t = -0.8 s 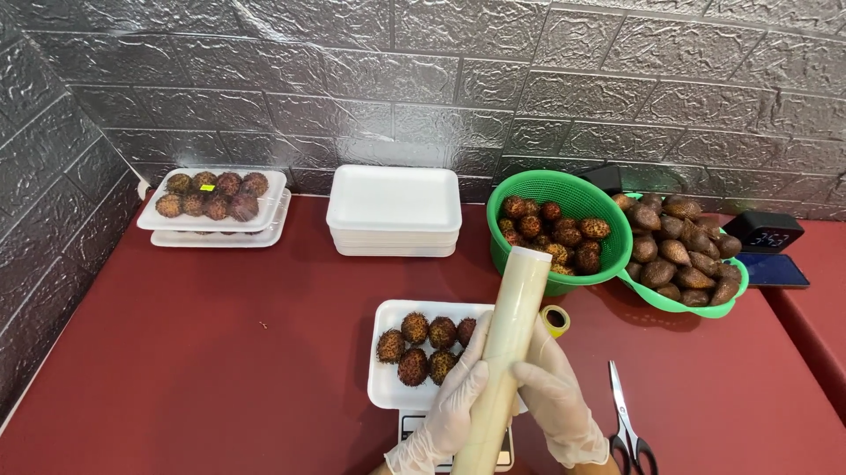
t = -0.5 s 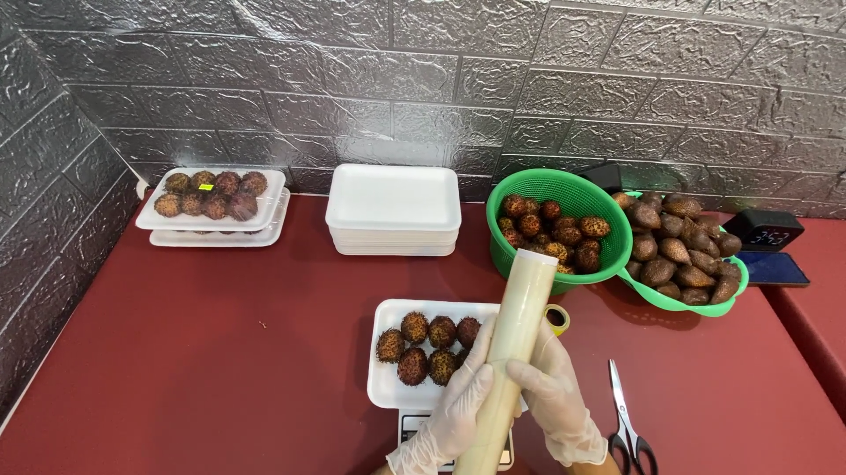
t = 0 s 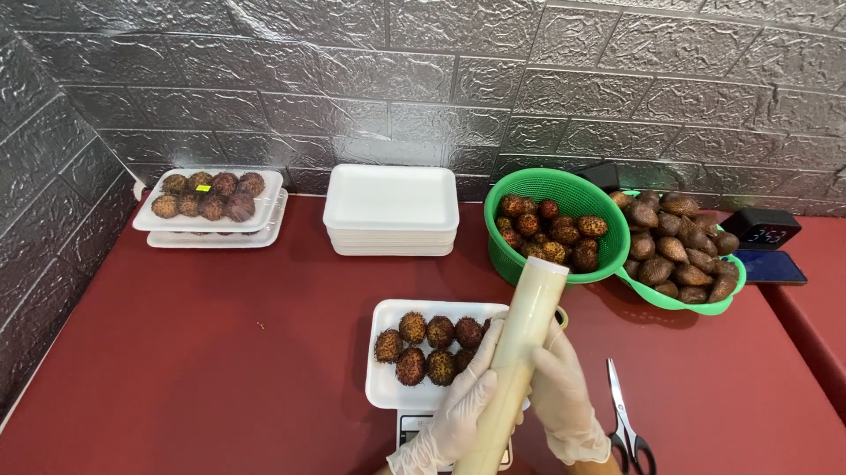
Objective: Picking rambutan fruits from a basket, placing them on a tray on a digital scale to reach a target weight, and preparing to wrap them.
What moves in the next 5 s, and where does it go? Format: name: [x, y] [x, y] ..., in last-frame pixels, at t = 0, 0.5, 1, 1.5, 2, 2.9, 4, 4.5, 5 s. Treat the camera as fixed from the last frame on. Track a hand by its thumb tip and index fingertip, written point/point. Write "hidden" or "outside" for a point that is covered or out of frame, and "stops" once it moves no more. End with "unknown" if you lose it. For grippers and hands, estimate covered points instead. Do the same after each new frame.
roll of plastic cling wrap: [510, 369] [513, 372] [517, 375] [516, 374] [524, 382] [533, 388] [537, 397] [515, 397] [519, 404]
left hand: [492, 373]/[500, 320] [496, 374]/[500, 321] [504, 381]/[507, 328] [501, 378]/[504, 325] [509, 385]/[507, 334] [517, 394]/[524, 337] [521, 401]/[523, 338] [489, 402]/[493, 353] [495, 416]/[501, 364]
right hand: [534, 345]/[513, 312] [517, 354]/[513, 314] [528, 351]/[530, 291] [531, 350]/[521, 311] [549, 334]/[537, 284] [544, 343]/[552, 281] [548, 341]/[561, 278] [545, 345]/[546, 277] [537, 344]/[544, 278]

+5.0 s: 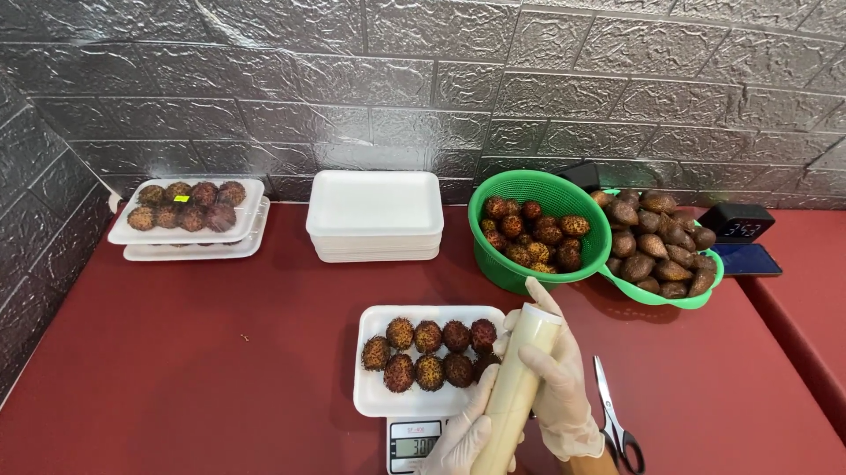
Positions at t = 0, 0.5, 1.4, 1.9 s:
right hand: [524, 347]/[530, 280] [540, 346]/[538, 279] [528, 348]/[525, 306] [551, 342]/[524, 294]

